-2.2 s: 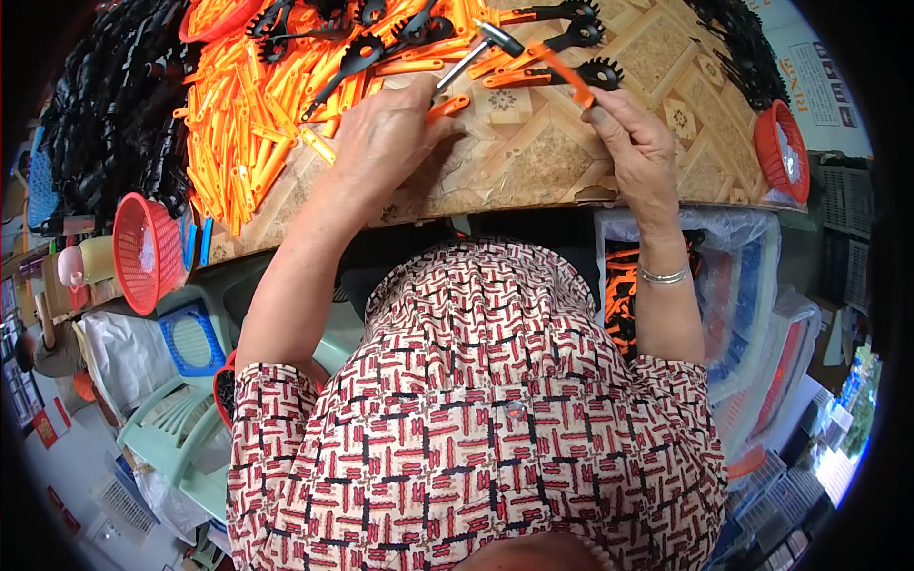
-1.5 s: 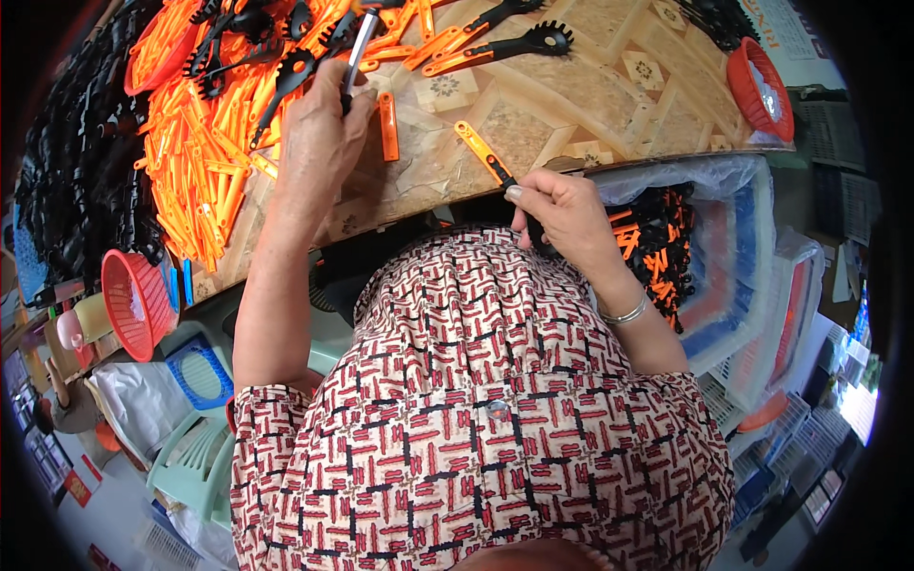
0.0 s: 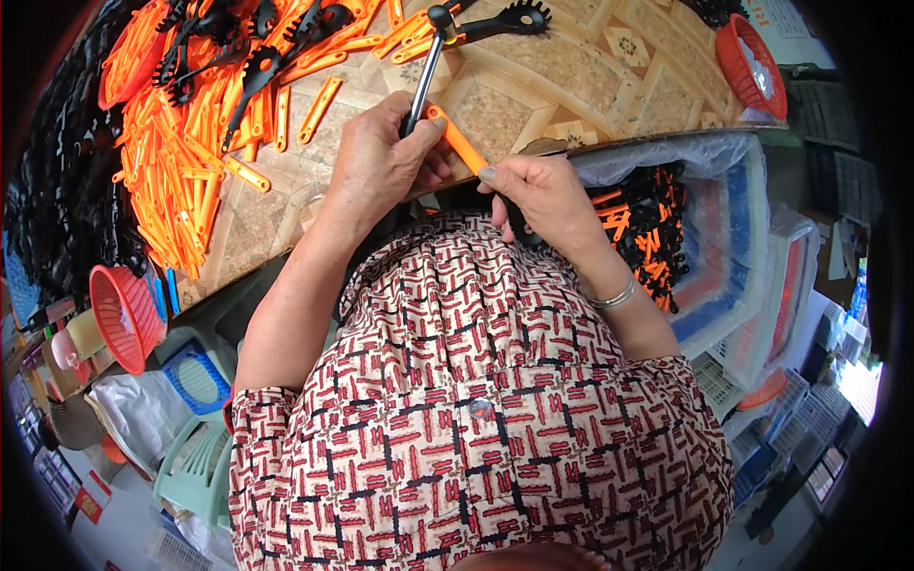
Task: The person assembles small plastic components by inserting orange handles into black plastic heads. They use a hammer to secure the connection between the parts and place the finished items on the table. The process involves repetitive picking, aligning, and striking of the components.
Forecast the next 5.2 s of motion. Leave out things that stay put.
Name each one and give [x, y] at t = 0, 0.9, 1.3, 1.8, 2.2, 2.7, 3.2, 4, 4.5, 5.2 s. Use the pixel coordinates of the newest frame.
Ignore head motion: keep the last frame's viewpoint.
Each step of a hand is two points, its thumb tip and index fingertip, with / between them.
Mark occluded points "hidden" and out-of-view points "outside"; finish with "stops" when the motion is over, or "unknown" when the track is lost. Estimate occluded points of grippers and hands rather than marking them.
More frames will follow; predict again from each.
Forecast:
small mallet with steel shaft: [418, 100] [378, 120] [382, 183] [366, 147] [276, 123] [310, 108] [429, 140] [430, 117] [374, 157] [423, 187]
black pasta server with orange handle: [478, 30] [478, 30] [478, 30] [478, 30] [478, 30] [481, 102] [489, 175] [495, 172] [495, 169] [492, 178]
orange handle half: [457, 140] [460, 146] [463, 150] [470, 153] hidden hidden hidden hidden hidden hidden
orange handle half: [320, 110] [320, 110] [320, 110] [320, 110] [320, 110] [332, 101] [455, 165] [464, 147] stops
left hand: [442, 116]/[440, 120] [386, 154]/[389, 113] [367, 219]/[366, 175] [344, 192]/[344, 152] [288, 143]/[272, 124] [317, 123]/[304, 115] [429, 163]/[423, 140] [431, 132]/[425, 110] [354, 210]/[364, 138] [388, 225]/[430, 180]
right hand: [480, 172]/[485, 200] [482, 174]/[494, 212] [481, 173]/[476, 197] [506, 180]/[509, 206] [596, 80]/[597, 76] [505, 115]/[513, 103] [497, 176]/[499, 187] [492, 163]/[508, 196] [490, 164]/[499, 195] [492, 181]/[496, 210]

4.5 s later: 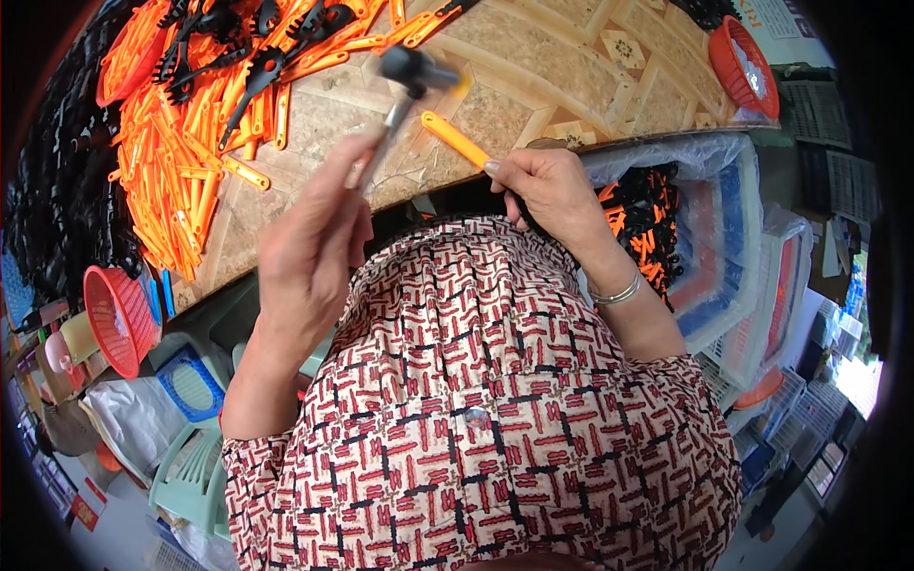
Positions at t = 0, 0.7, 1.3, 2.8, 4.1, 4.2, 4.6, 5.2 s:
small mallet with steel shaft: [376, 154] [423, 186] [299, 150] [444, 97] [401, 169] [400, 164] [410, 158] [326, 138]
black pasta server with orange handle: [440, 17] [440, 17] [440, 17] [502, 172] [506, 172] [505, 174] [501, 173] hidden
left hand: [355, 207]/[367, 135] [388, 224]/[431, 178] [310, 176]/[297, 139] [471, 116]/[456, 112] [381, 197]/[395, 147] [380, 194]/[391, 145] [400, 192]/[418, 148] [343, 146]/[331, 118]
right hand: [488, 165]/[497, 195] [490, 181]/[494, 211] [676, 152]/[682, 148] [492, 198]/[495, 213] [492, 166]/[494, 196] [495, 166]/[496, 194] [497, 168]/[496, 194] [630, 79]/[632, 67]

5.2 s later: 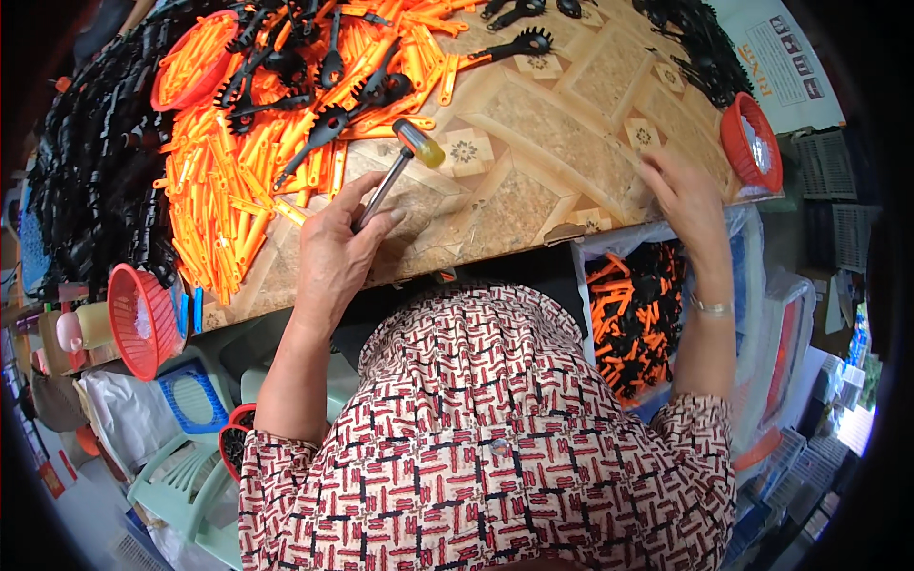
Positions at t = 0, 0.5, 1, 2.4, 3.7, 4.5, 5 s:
small mallet with steel shaft: [376, 200] [413, 90] [417, 86] [432, 194] [387, 138] [472, 233] [476, 247]
black pasta server with orange handle: [488, 54] [509, 84] [556, 176] [508, 216] [529, 267] [530, 264] [525, 260]
orange handle half: hidden hidden [445, 86] [471, 204] [504, 240] [519, 233] [511, 219]
left hand: [390, 211]/[380, 182] [431, 103]/[417, 93] [432, 101]/[421, 83] [448, 215]/[442, 196] [402, 155]/[395, 126] [441, 256]/[464, 222] [439, 265]/[467, 239]
right hand: [643, 168]/[645, 155] [516, 83]/[516, 84] [558, 187]/[563, 171] [516, 229]/[520, 209] [529, 267]/[531, 253] [520, 258]/[536, 250] [518, 256]/[541, 251]

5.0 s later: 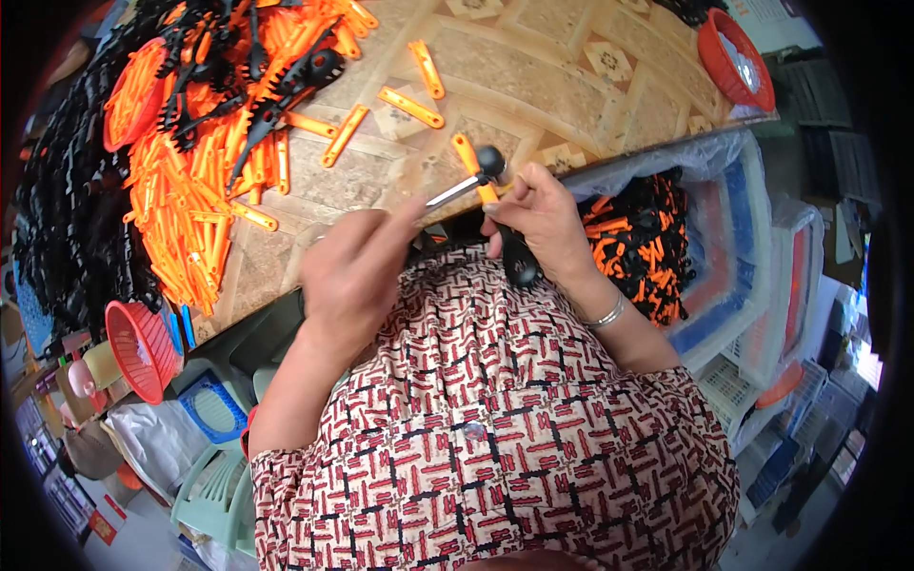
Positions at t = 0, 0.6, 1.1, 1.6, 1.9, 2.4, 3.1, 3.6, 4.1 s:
small mallet with steel shaft: [430, 204] [320, 135] [367, 100] [355, 125] [367, 124] [367, 112] [332, 105] [316, 149] [330, 164]
black plastic utensil head: hidden hidden hidden hidden hidden hidden hidden [453, 25] [423, 58]
orange handle half: [344, 136] [344, 136] hidden hidden hidden hidden hidden [350, 150] [355, 161]
left hand: [397, 231]/[416, 198] [340, 154]/[330, 136] [379, 106]/[363, 84] [364, 132]/[349, 92] [376, 132]/[358, 91] [375, 115]/[368, 83] [344, 111]/[337, 88] [332, 167]/[333, 156] [342, 180]/[334, 185]
right hand: [489, 205]/[514, 196] [600, 97]/[603, 97] outside outside outside [376, 31]/outside [420, 44]/[410, 26] [497, 13]/[470, 2] [433, 63]/[422, 54]

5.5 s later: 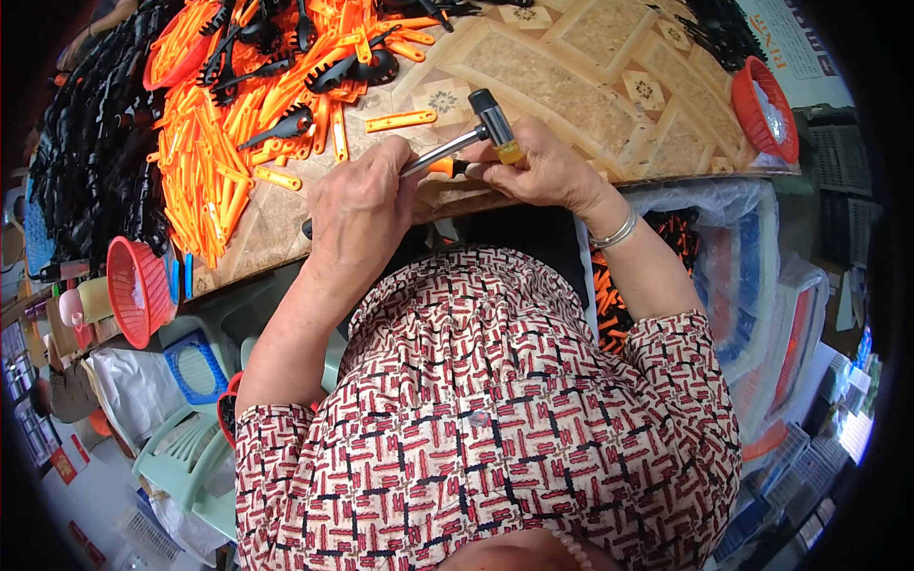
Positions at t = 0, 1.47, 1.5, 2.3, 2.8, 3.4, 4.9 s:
small mallet with steel shaft: [411, 167] [435, 139] [436, 139] [452, 137] [418, 191] [372, 165] [329, 162]
black plastic utensil head: [478, 168] [514, 231] [513, 231] [517, 241] [515, 244] [519, 235] hidden
orange handle half: [436, 166] [485, 176] [482, 176] [481, 179] [478, 179] [477, 160] hidden
orange handle half: [400, 121] [468, 178] [468, 178] [478, 174] [475, 176] [474, 162] hidden
left hand: [410, 172]/[397, 164] [465, 163]/[451, 155] [465, 164]/[451, 156] [475, 159]/[458, 151] [402, 214]/[412, 181] [367, 204]/[372, 152] [336, 168]/[315, 146]
right hand: [478, 171]/[462, 159] [507, 222]/[517, 220] [505, 222]/[514, 222] [495, 201]/[494, 229] [491, 199]/[489, 225] [496, 199]/[485, 210] [701, 232]/[708, 223]

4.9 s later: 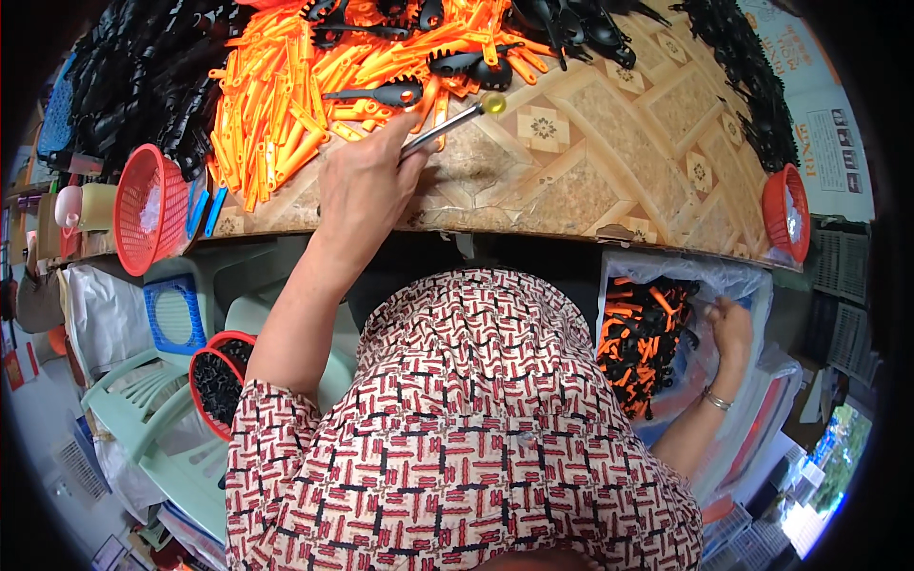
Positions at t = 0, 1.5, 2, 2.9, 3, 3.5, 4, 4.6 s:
small mallet with steel shaft: [416, 146] [282, 90] stops
black plastic utensil head: hidden [595, 102] [640, 138] [619, 129] [568, 119] [597, 140] [594, 147] [584, 199]
black toothed pasta server head: [383, 94] [403, 77] [556, 151] [667, 131] stops
left hand: [426, 154]/[410, 124] [396, 96]/[392, 59] [526, 161]/[558, 145] [405, 68]/[420, 38] [397, 56]/[409, 28] [509, 73]/[499, 55] [525, 104]/[515, 84] [524, 144]/[535, 125]
right hand: [709, 308]/[715, 301] [583, 108]/[594, 84] [638, 131]/[634, 107] [628, 148]/[625, 116] [581, 158]/[568, 123] [609, 161]/[603, 130] [594, 159]/[585, 135] [578, 175]/[550, 167]

